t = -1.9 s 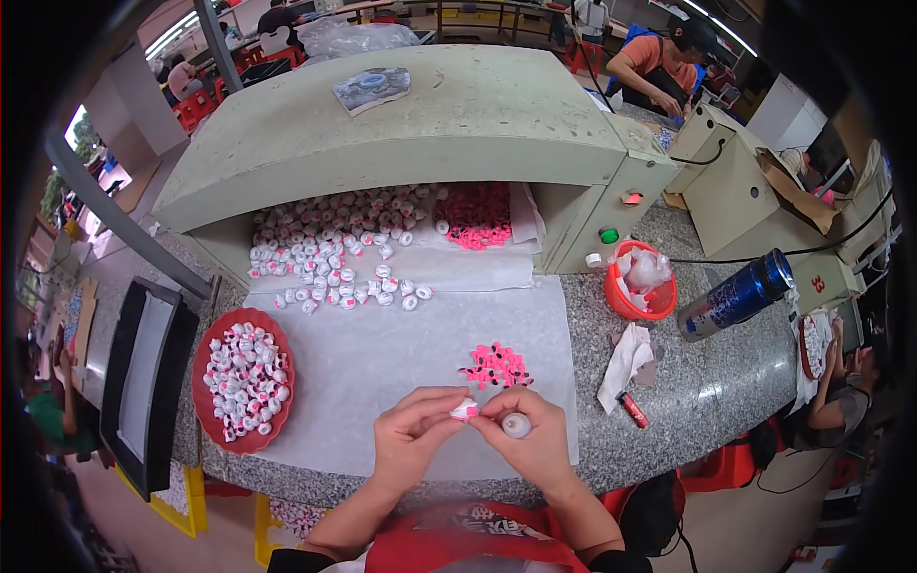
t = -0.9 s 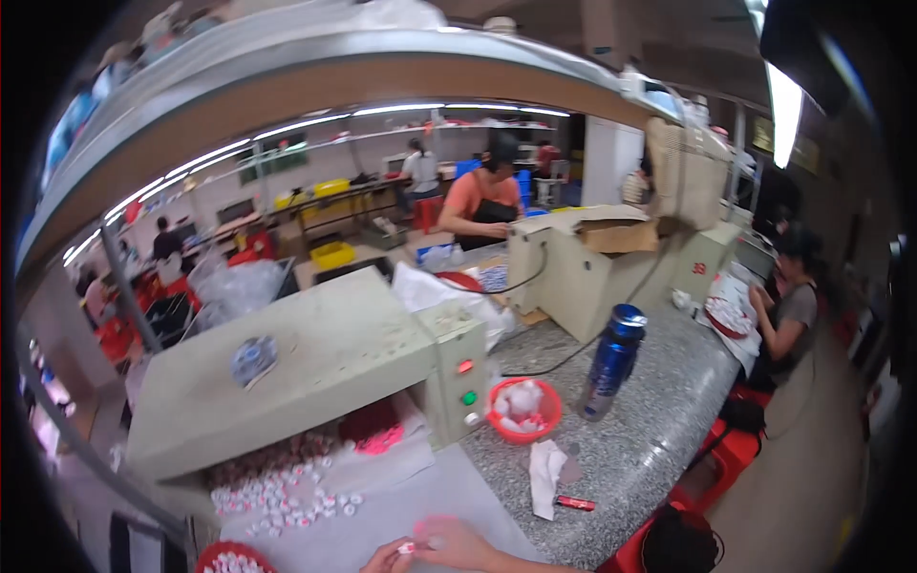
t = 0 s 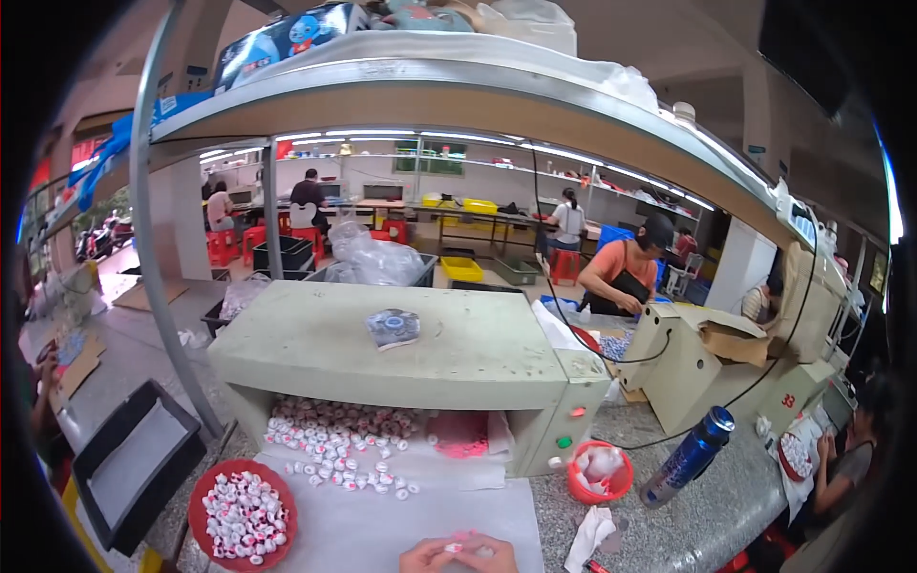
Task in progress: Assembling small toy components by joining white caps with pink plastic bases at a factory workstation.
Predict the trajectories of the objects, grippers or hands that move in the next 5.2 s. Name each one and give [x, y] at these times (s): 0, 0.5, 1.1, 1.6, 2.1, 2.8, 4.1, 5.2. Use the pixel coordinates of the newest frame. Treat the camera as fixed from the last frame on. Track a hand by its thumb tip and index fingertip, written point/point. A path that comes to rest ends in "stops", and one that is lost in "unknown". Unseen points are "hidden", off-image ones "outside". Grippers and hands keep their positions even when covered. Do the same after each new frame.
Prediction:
translucent glue squeeze bottle: hidden hidden hidden [497, 544] [479, 563] [474, 549] [479, 560] outside
white toy figure with pink bow: hidden hidden hidden hidden [355, 512] [399, 530] [396, 533] [395, 548]
left hand: [451, 547]/[455, 542] [452, 541]/[447, 524] [463, 548]/[462, 539] [268, 531]/[261, 518] [350, 506]/[346, 497] [388, 534]/[397, 517] [396, 542]/[392, 520] [399, 558]/[387, 534]
right hand: [453, 552]/[460, 547] [458, 549]/[462, 539] [464, 538]/[469, 533] [469, 543]/[472, 536] [460, 567]/[469, 548] [466, 549]/[469, 534] [464, 559]/[470, 540] outside/[458, 553]

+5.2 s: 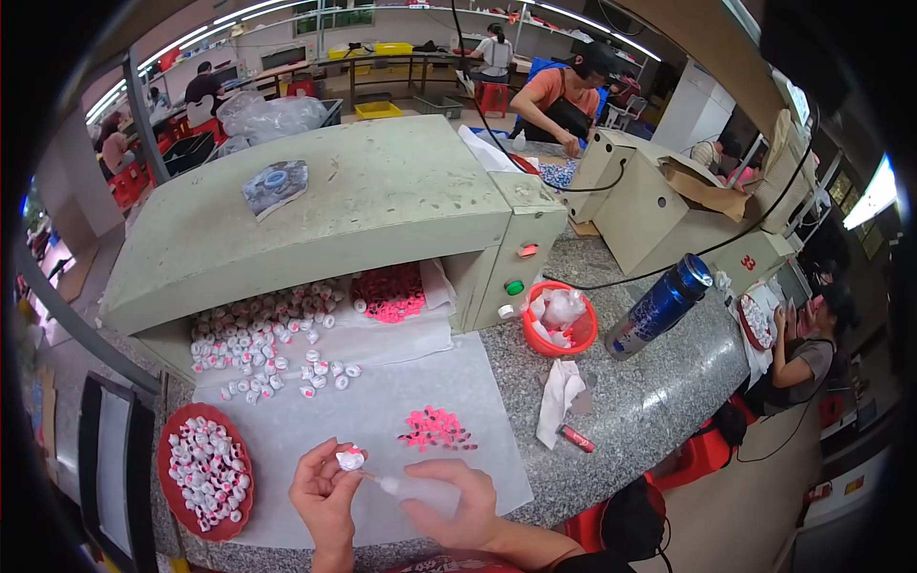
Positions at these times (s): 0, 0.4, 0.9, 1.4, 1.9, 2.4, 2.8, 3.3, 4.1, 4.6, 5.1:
translucent glue squeeze bottle: [426, 496] [448, 499] [433, 501] [432, 506] [437, 507] [441, 506] [458, 417] [414, 436] [435, 462] [420, 470] [423, 479]
white toy figure with pink bow: [351, 458] [369, 455] [363, 460] [362, 461] [365, 463] [362, 464] [355, 458] [335, 465] [359, 463] [366, 471] [375, 479]
left hand: [359, 470]/[339, 444] [376, 468]/[356, 444] [372, 474]/[350, 452] [370, 475]/[350, 452] [370, 480]/[355, 451] [367, 480]/[351, 452] [363, 474]/[347, 448] [342, 479]/[325, 456] [366, 475]/[350, 454] [369, 486]/[356, 464] [377, 489]/[368, 470]
right hand: [408, 497]/[419, 465] [426, 498]/[433, 476] [413, 498]/[419, 479] [413, 502]/[416, 485] [415, 503]/[419, 486] [419, 502]/[422, 483] [446, 430]/[446, 420] [415, 435]/[415, 426] [394, 473]/[392, 463] [379, 478]/[382, 470] [387, 486]/[381, 469]

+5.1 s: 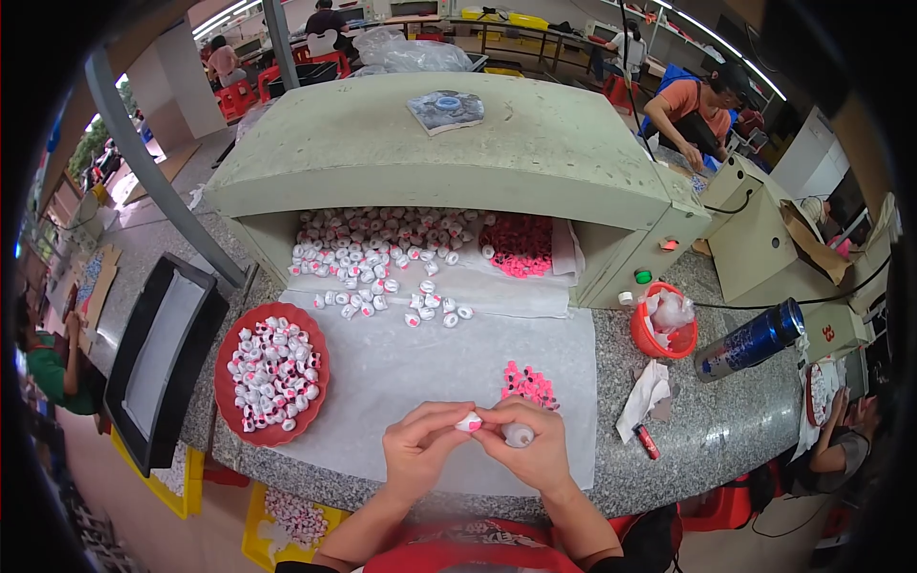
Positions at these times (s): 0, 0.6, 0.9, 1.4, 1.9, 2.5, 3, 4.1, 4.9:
translucent glue squeeze bottle: [517, 434] [514, 433] [493, 428] [493, 426] [514, 409] [514, 443] [517, 443] [524, 448] [550, 415]
white toy figure with pink bow: [468, 423] [464, 422] [444, 421] hidden hidden hidden hidden hidden hidden
white toy figure with pink bow: hidden hidden hidden hidden [440, 389] [447, 397] [448, 398] [446, 403] [454, 409]
small pink plastic base: [474, 427] [471, 426] [450, 422] hidden hidden hidden hidden hidden hidden
left hand: [466, 433]/[466, 411] [462, 434]/[462, 412] [442, 429]/[443, 407] [402, 327]/[403, 313] [439, 401]/[439, 377] [449, 410]/[440, 382] [448, 410]/[439, 386] [445, 422]/[436, 390] [457, 422]/[452, 395]
right hand: [477, 432]/[479, 413] [473, 432]/[476, 416] [457, 427]/[457, 415] [467, 422]/[467, 405] [489, 425]/[505, 395] [492, 435]/[508, 421] [496, 434]/[507, 422] [501, 441]/[512, 428] [547, 413]/[554, 404]

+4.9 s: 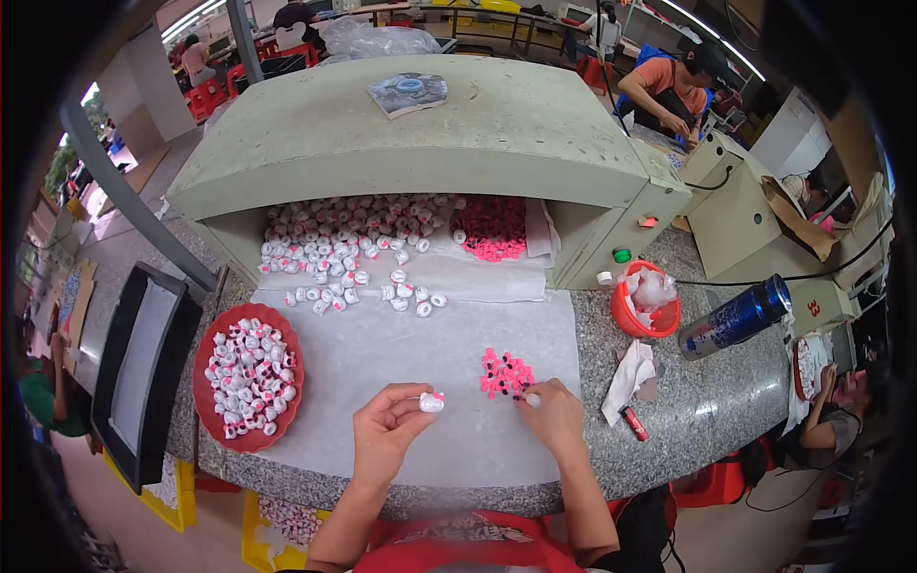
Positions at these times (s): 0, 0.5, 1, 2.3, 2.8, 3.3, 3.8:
translucent glue squeeze bottle: [533, 401] [510, 419] [500, 419] [481, 424] [456, 414] [480, 405] [506, 448]
white toy figure with pink bow: hidden hidden hidden hidden hidden [401, 375] [430, 396]
small pink plastic base: hidden [458, 410] [451, 416] [439, 423] hidden hidden hidden
left hand: [435, 416]/[428, 388] [444, 422]/[435, 397] [441, 424]/[435, 402] [428, 427]/[430, 407] [321, 324]/[303, 309] [394, 378]/[399, 361] [429, 411]/[421, 384]
right hand: [529, 399]/[536, 390] [462, 415]/[466, 399] [454, 422]/[460, 417] [441, 426]/[443, 414] [424, 409]/[424, 402] [460, 407]/[472, 383] [484, 444]/[496, 419]

